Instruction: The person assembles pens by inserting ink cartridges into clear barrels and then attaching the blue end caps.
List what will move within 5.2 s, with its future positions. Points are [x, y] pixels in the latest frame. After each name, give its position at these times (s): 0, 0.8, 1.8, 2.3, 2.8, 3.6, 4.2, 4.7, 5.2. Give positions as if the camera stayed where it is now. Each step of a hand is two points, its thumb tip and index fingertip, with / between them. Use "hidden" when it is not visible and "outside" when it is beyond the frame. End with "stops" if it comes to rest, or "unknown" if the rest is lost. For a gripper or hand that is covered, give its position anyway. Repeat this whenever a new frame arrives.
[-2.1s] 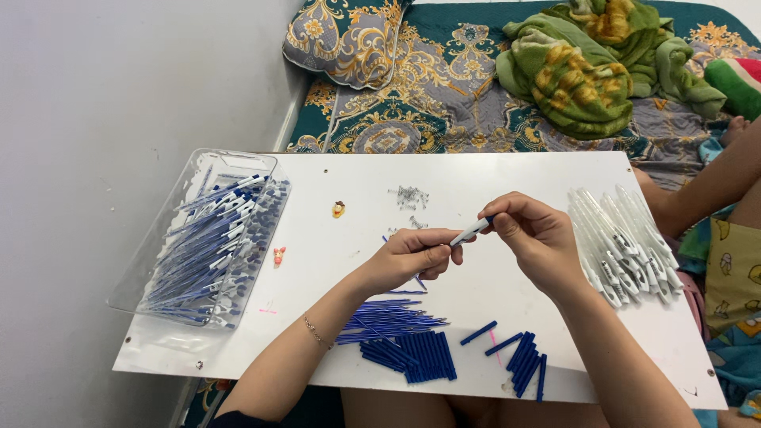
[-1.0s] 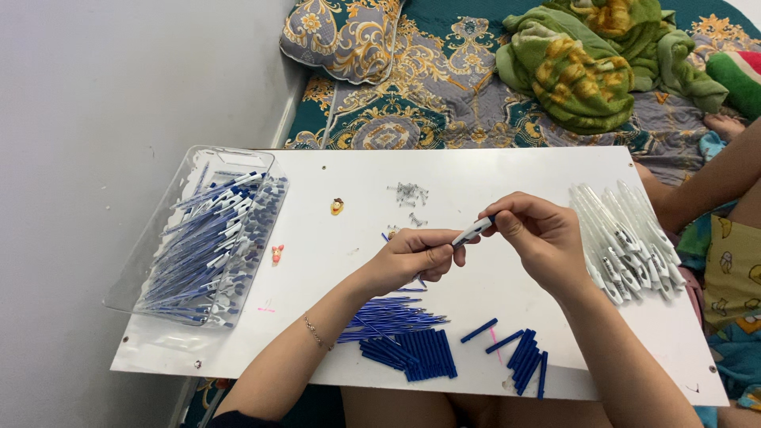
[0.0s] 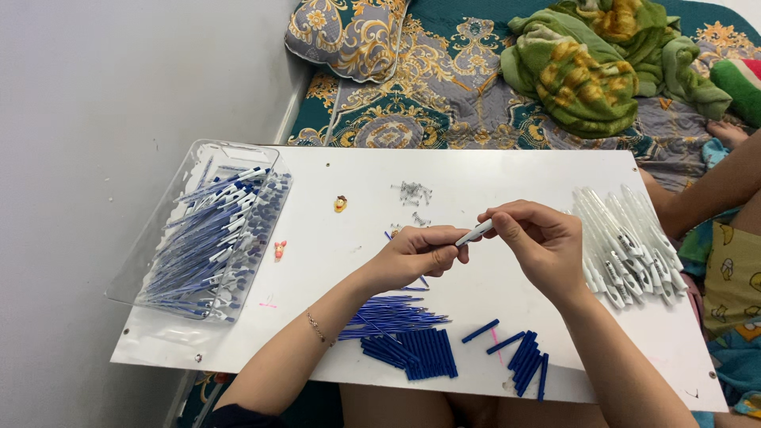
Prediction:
clear pen with white clip and blue cap: [455, 244] [456, 244] [454, 243] [449, 232] [449, 233] [449, 232] [257, 167] hidden hidden
left hand: [456, 249]/[477, 233] [454, 250]/[477, 235] [463, 250]/[477, 226] [450, 236]/[453, 224] [449, 235]/[451, 229] [445, 232]/[448, 226] [252, 174]/[263, 163] [249, 179]/[258, 170] [412, 257]/[410, 253]
right hand: [490, 213]/[482, 213] [502, 214]/[489, 209] [498, 210]/[494, 217] [503, 213]/[495, 209] [507, 215]/[498, 212] [500, 220]/[492, 213] [467, 245]/[457, 228] [451, 267]/[442, 257] [436, 228]/[432, 221]

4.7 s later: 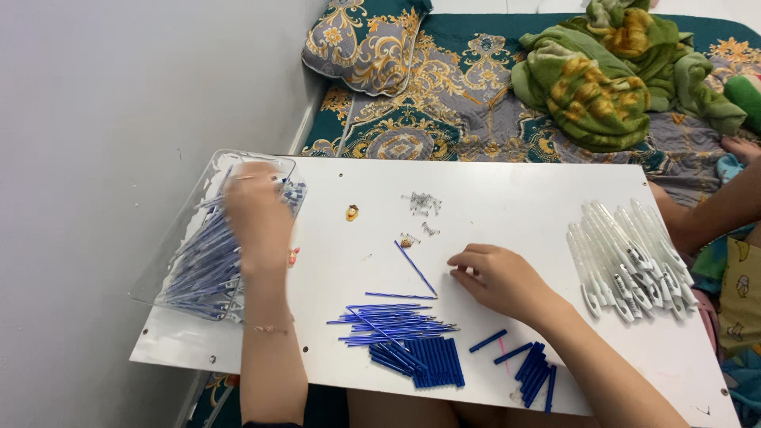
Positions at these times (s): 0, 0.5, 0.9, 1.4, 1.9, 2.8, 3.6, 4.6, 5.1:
blue ink cartridge: [416, 267] [424, 266] [420, 235] [429, 224] [437, 228] [446, 218] [458, 239] [405, 222] hidden
clear pen barrel with white clip: hidden hidden hidden hidden hidden [582, 250] [524, 209] [466, 223] [421, 206]
left hand: [267, 185]/[275, 177] [421, 265]/[419, 261] [430, 245]/[435, 234] [432, 224]/[433, 223] [437, 229]/[440, 227] [440, 230]/[449, 223] [451, 248]/[460, 242] [422, 212]/[463, 215] [413, 196]/[433, 191]
right hand: [460, 275]/[451, 265] [446, 237]/[442, 230] [457, 241]/[452, 237] [470, 230]/[468, 227] [467, 230]/[461, 228] [566, 237]/[576, 247] [579, 184]/[569, 180] [488, 211]/[484, 223] [496, 352]/[482, 333]

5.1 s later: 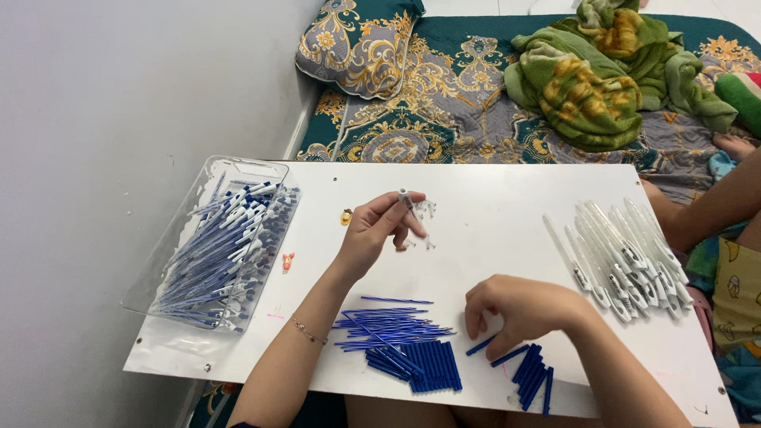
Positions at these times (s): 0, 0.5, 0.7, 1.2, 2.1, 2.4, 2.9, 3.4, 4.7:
clear pen barrel with white clip: [413, 214] [426, 222] [429, 245] [432, 248] [431, 248] [433, 249] [432, 250] [431, 250] [232, 202]
blue end cap: [483, 345] [465, 267] [493, 235] [494, 236] [464, 248] [467, 250] [466, 252] [465, 250] hidden
left hand: [404, 204]/[424, 198] [436, 234]/[438, 220] [452, 255]/[453, 241] [455, 252]/[455, 241] [446, 248]/[450, 241] [450, 252]/[451, 244] [451, 254]/[453, 243] [448, 252]/[450, 241] [274, 212]/[264, 181]
right hand: [491, 359]/[477, 341] [468, 277]/[461, 271] [493, 235]/[487, 223] [491, 234]/[487, 226] [469, 248]/[459, 244] [462, 254]/[454, 235] [471, 249]/[465, 246] [468, 248]/[462, 243] [540, 251]/[546, 233]

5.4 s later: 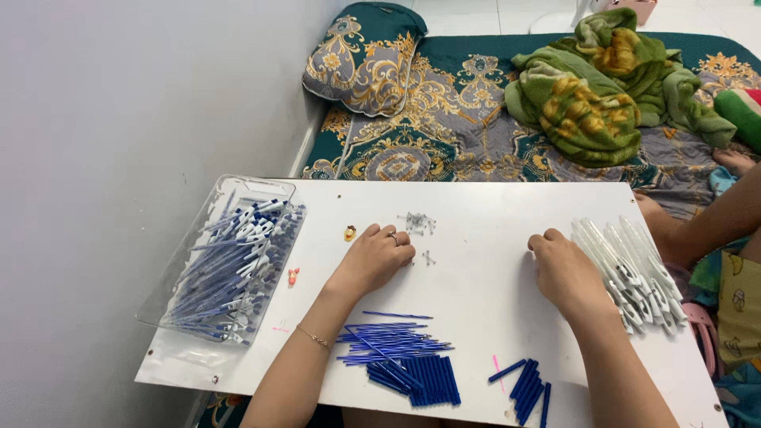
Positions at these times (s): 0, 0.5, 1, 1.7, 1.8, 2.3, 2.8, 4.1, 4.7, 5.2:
blue ink cartridge: [398, 315] [398, 315] [398, 315] [398, 315] [398, 315] [396, 314] [476, 227] [470, 268] [409, 218] [389, 215]
clear pen barrel with white clip: [551, 270] [551, 270] [551, 270] [551, 270] [551, 270] [551, 270] [551, 270] [551, 270] [525, 248] [476, 256]
left hand: [407, 258]/[406, 256] [407, 262]/[405, 254] [406, 261]/[405, 254] [419, 252]/[432, 252] [418, 248]/[425, 251] [408, 242]/[419, 241] [420, 238]/[417, 234] [445, 267]/[452, 251] [422, 237]/[427, 231] [406, 224]/[406, 218]
right hand: [548, 264]/[536, 252] [549, 266]/[536, 251] [544, 271]/[535, 252] [546, 263]/[546, 251] [534, 257]/[532, 247] [423, 315]/[421, 311] [467, 255]/[468, 252] [460, 270]/[459, 258] [512, 240]/[518, 241] [480, 258]/[491, 260]

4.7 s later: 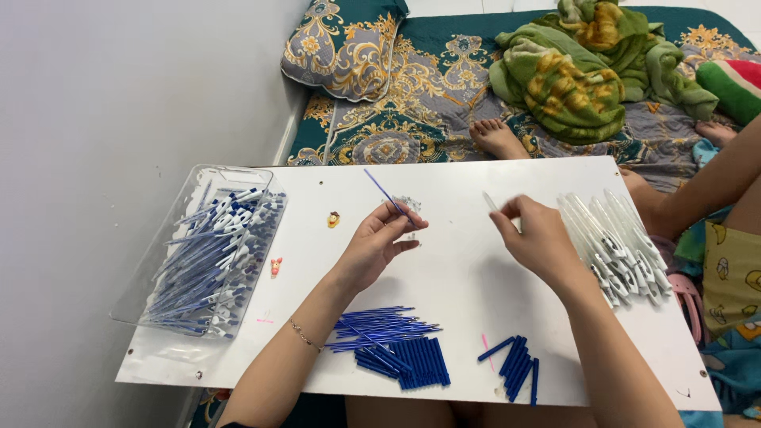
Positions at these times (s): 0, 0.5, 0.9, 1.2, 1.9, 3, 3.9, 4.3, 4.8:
blue ink cartridge: [391, 199] [370, 197] [373, 199] [391, 190] hidden hidden hidden hidden hidden
clear pen barrel with white clip: [509, 222] [461, 229] [443, 231] [415, 247] [397, 250] [417, 247] [400, 239] [397, 239] [394, 242]
blue end cap: [496, 348] [496, 348] [496, 348] [496, 348] [492, 345] [468, 226] [444, 240] stops
left hand: [405, 218]/[410, 212] [387, 205]/[388, 199] [391, 206]/[393, 202] [398, 212]/[403, 197] [384, 206]/[395, 202] [435, 249]/[445, 233] [429, 241]/[432, 235] [429, 243]/[427, 232] [428, 246]/[416, 234]
right hand: [497, 217]/[504, 217] [463, 235]/[475, 237] [448, 242]/[457, 241] [424, 263]/[420, 254] [488, 341]/[483, 345] [483, 221]/[483, 211] [455, 240]/[445, 240] stops

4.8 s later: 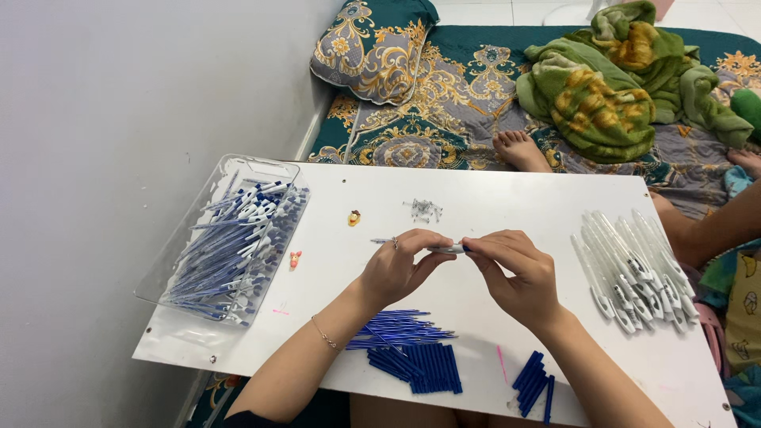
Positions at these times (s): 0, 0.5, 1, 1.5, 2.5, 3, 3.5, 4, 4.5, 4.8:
clear pen barrel with white clip: [417, 245] [418, 247] [414, 246] [416, 248] [246, 199] hidden hidden hidden hidden hidden
blue ink cartridge: hidden hidden hidden hidden [385, 313] [393, 311] [442, 273] [497, 229] [475, 241] [474, 236]
left hand: [450, 252]/[440, 239] [452, 254]/[441, 240] [449, 253]/[442, 238] [451, 254]/[446, 238] [274, 207]/[278, 191] [393, 247]/[403, 245] [407, 234]/[411, 234] [443, 248]/[452, 244] [448, 254]/[455, 249] [451, 254]/[458, 246]
right hand: [472, 248]/[465, 244] [475, 247]/[464, 246] [471, 250]/[461, 245] [473, 249]/[462, 245] [467, 300]/[460, 298] [433, 325]/[430, 322] [468, 251]/[463, 248] [471, 242]/[462, 236] [460, 252]/[454, 243] [457, 261]/[467, 242]

